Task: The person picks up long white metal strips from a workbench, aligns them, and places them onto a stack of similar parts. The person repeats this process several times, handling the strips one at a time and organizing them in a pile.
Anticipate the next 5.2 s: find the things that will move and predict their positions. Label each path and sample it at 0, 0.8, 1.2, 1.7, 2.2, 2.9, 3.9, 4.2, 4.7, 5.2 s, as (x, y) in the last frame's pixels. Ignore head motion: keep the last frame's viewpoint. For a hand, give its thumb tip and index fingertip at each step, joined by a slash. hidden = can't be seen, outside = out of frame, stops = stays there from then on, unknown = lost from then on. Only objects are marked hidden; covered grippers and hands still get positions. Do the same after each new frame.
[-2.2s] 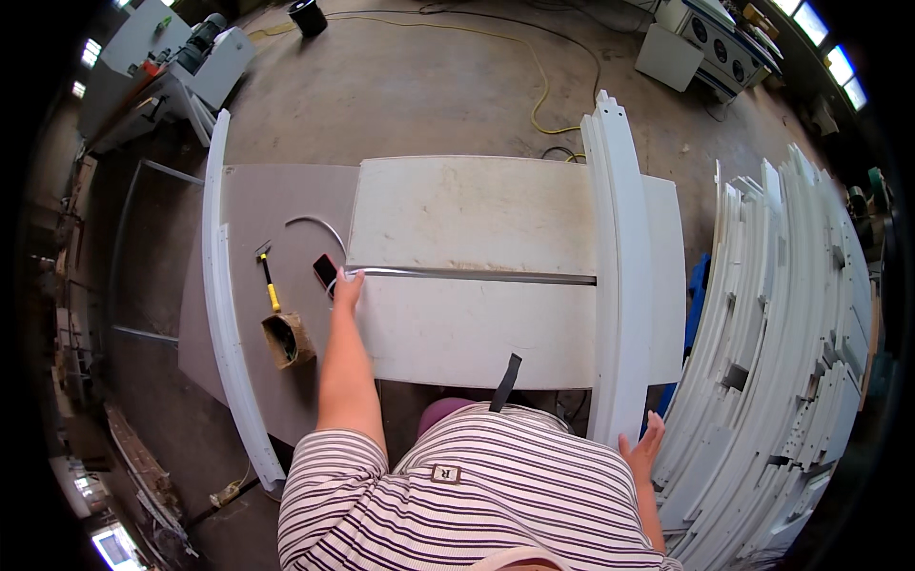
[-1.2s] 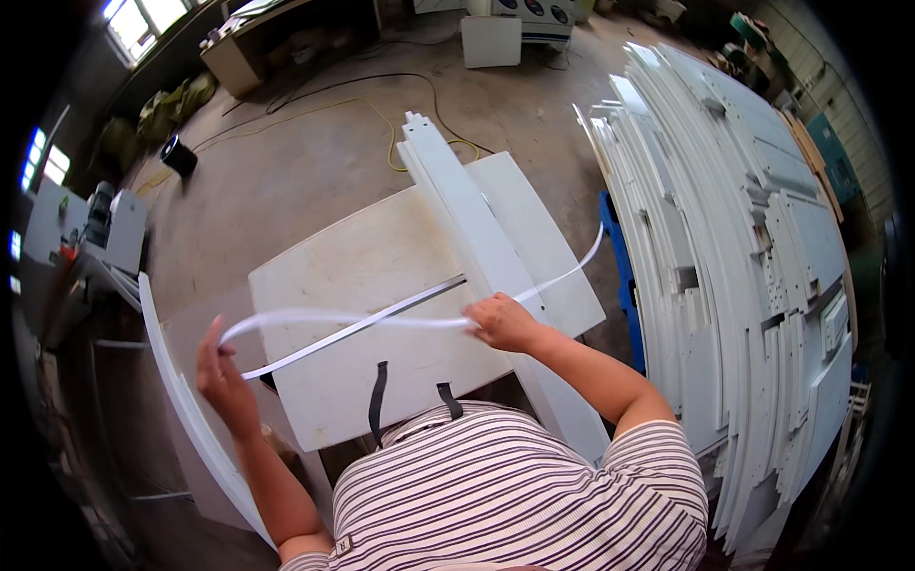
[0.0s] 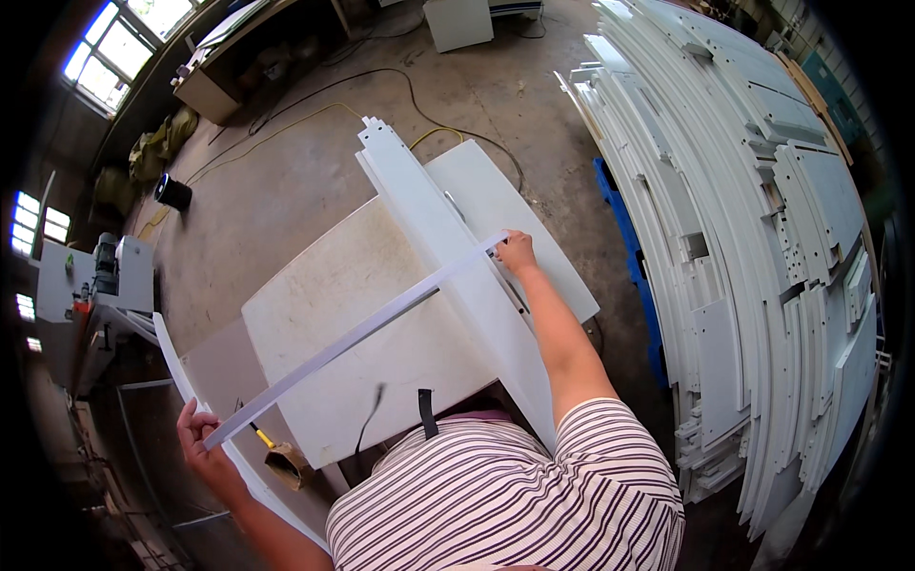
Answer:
bundle of long white boards: (467, 278) (467, 278) (467, 278) (488, 303) (511, 331) (510, 332) (456, 246) (451, 234) (436, 226) (436, 226)
white plastic packing strap: (350, 340) (384, 295) (396, 166) stops
white plastic packing strap: hidden hidden hidden hidden hidden hidden (347, 339) (347, 339) (316, 370) (274, 346)
left hand: (205, 425)/(195, 401) (282, 400)/(260, 377) (378, 416)/(364, 388) (390, 439)/(389, 419) (399, 445)/(403, 432) (510, 434)/(510, 430) (501, 350)/(496, 343) (345, 359)/(354, 359) (304, 369)/(314, 374) (233, 357)/(239, 343)
right hand: (500, 243)/(494, 243) (515, 255)/(523, 239) (563, 310)/(572, 298) (586, 379)/(596, 373) (667, 468)/(662, 473) (627, 467)/(609, 465) (602, 401)/(589, 401) (569, 364)/(581, 348) (515, 346)/(519, 326) (480, 318)/(477, 294)

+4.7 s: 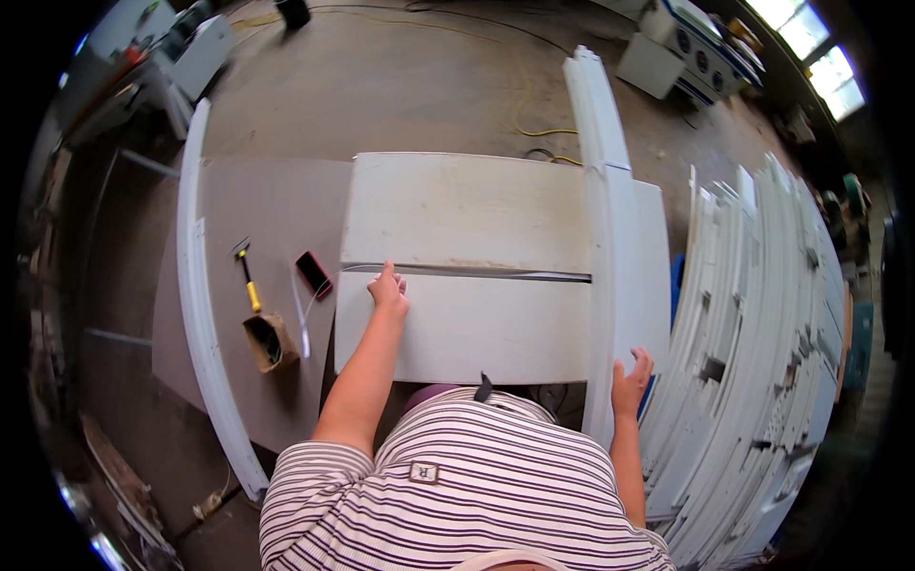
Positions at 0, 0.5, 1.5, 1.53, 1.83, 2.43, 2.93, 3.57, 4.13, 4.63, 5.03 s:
bundle of long white boards: (612, 246) (612, 246) (612, 246) (612, 246) (612, 246) (612, 246) (612, 246) (612, 246) (612, 246) (612, 246) (641, 257)
white plastic packing strap: (393, 268) (411, 224) (535, 274) (532, 269) (497, 265) (561, 269) (597, 247) stops
left hand: (383, 259)/(380, 269) (357, 202)/(373, 193) (215, 296)/(215, 213) (216, 295)/(226, 200) (249, 273)/(258, 179) (557, 264)/(555, 268) (582, 299)/(585, 278) (513, 347)/(522, 328) (589, 421)/(604, 403) (590, 420)/(606, 400) (504, 351)/(514, 324)
right hand: (620, 366)/(634, 354) (624, 332)/(635, 313) (668, 280)/(668, 275) (662, 279)/(662, 275) (622, 277)/(622, 279) (612, 407)/(601, 405) (614, 370)/(637, 365) (578, 368)/(629, 340) (589, 354)/(633, 363) (562, 364)/(614, 338) (583, 390)/(632, 364)

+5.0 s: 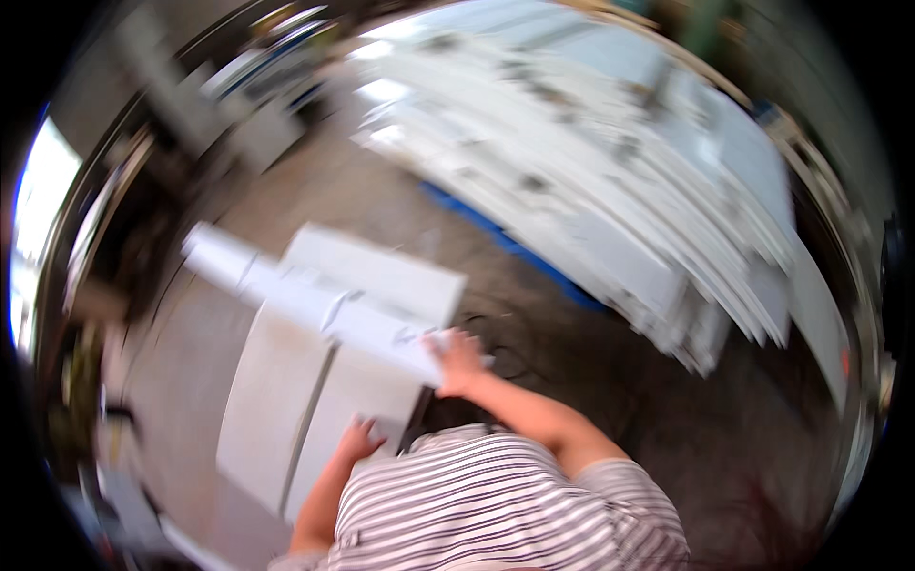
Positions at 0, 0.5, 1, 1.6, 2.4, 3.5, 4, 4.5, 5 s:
bundle of long white boards: (322, 303) (337, 332) (376, 343) (379, 347) (508, 243) (660, 29) (661, 33) (661, 33) hidden
left hand: (387, 441)/(373, 420) (398, 441)/(381, 422) (368, 371)/(367, 376) (310, 338)/(325, 335) (375, 206)/(402, 198) (601, 53)/(593, 54) (602, 78)/(602, 66) (592, 235)/(591, 209) (528, 389)/(505, 374)
right hand: (442, 389)/(428, 334) (548, 422)/(537, 382) (577, 421)/(575, 376) (521, 390)/(526, 378) (620, 279)/(640, 284) (699, 70)/(709, 72) (683, 97)/(688, 87) (769, 47)/(758, 58) (740, 133)/(724, 166)

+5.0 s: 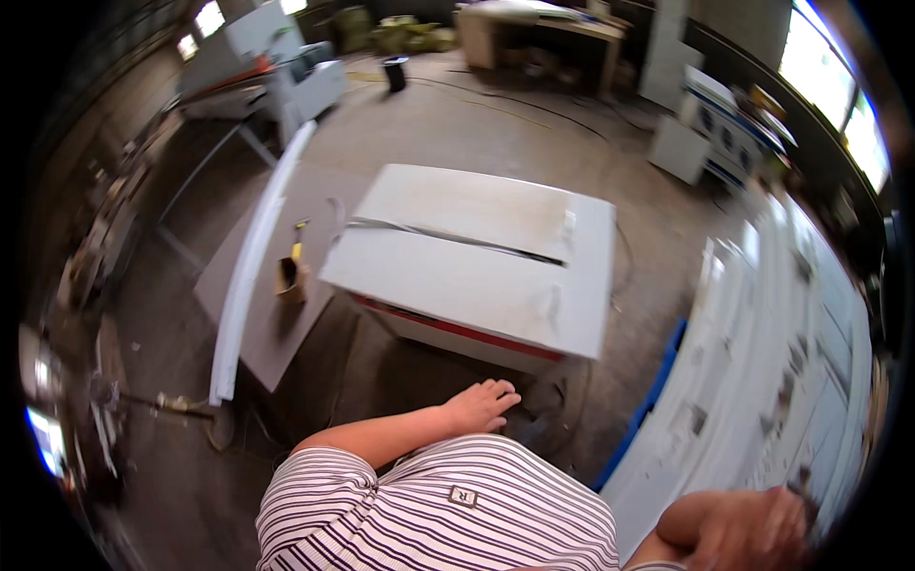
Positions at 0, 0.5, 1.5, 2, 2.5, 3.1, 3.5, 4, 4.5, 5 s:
bunch of long white strips: (246, 250) (246, 250) (246, 250) (246, 250) (226, 289) (210, 280) (219, 285) (218, 291) (237, 287) (322, 308)
left hand: (502, 422)/(517, 399) (363, 396)/(362, 380) (274, 446)/(277, 447) (243, 422)/(241, 425) (232, 412)/(227, 405) (220, 397)/(215, 393) (226, 436)/(223, 437) (222, 474)/(218, 473) (218, 501)/(213, 495) (184, 470)/(182, 463)
right hand: (786, 514)/(748, 511) (448, 245)/(435, 265) (239, 379)/(242, 386) (269, 355)/(274, 361) (332, 368)/(339, 372) (230, 328)/(245, 334) (228, 339)/(233, 343) (245, 325)/(233, 340) (249, 334)/(234, 345) (318, 352)/(292, 346)

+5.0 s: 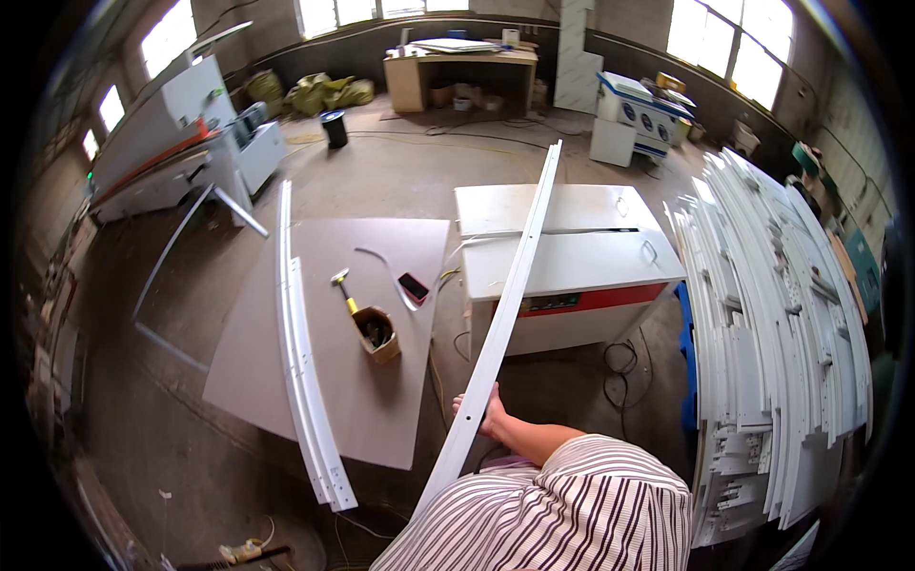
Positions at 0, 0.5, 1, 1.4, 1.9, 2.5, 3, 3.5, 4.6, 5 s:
bunch of long white strips: (503, 321) (565, 295) (622, 275) (646, 281) (620, 259) stops
pair of long white strips: (287, 343) (287, 343) (287, 343) (287, 343) (287, 343) (294, 387) (305, 382) (333, 359) (480, 324) (498, 317)
left hand: outside (465, 478)/(460, 474) (527, 458)/(527, 435) (455, 479)/(446, 478) (462, 510)/(451, 510) (362, 505)/(325, 509) (355, 496)/(332, 493) (419, 474)/(425, 473) (467, 331)/(503, 333) (484, 327)/(513, 330)
right hand: (495, 378)/(458, 389) (507, 395)/(510, 396) (612, 370)/(608, 371) (650, 449)/(647, 451) (692, 413)/(686, 407) (575, 441)/(579, 438) (546, 474)/(552, 472) (489, 444)/(492, 440) (684, 455)/(673, 427) (643, 476)/(644, 454)

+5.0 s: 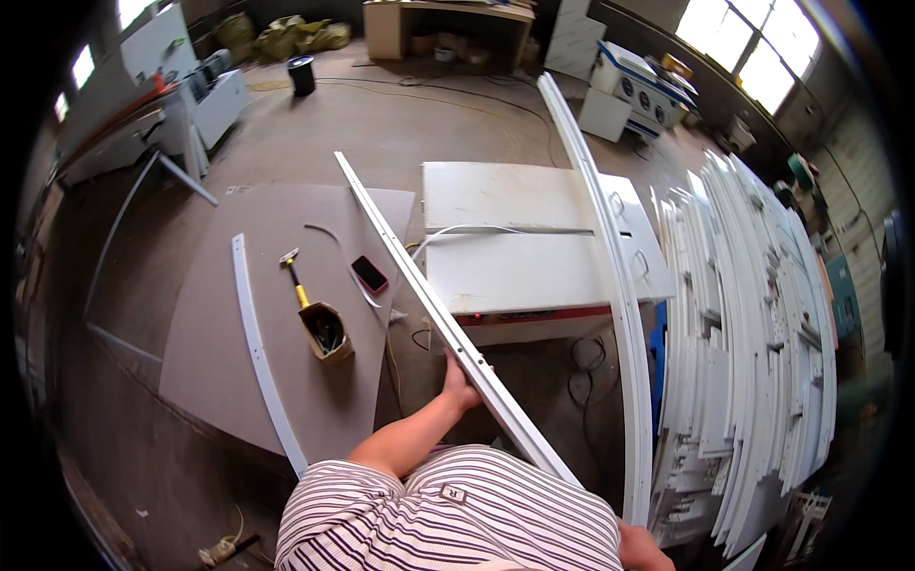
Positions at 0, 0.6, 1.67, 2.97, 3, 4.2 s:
pair of long white strips: (460, 345) (473, 357) (615, 320) (553, 277) stops
shorter flat white strip: (257, 350) (257, 350) (257, 350) (270, 375) (272, 374) (482, 380)
left hand: (443, 346)/(477, 354) (490, 395)/(492, 402) (586, 390)/(587, 404) (348, 497)/(323, 495) (352, 495)/(328, 493) (524, 377)/(512, 381)
right hand: (603, 540)/(608, 513) (587, 569)/(600, 555) (587, 544)/(593, 533) (545, 496)/(555, 493) (539, 494)/(549, 493) (567, 490)/(570, 480)

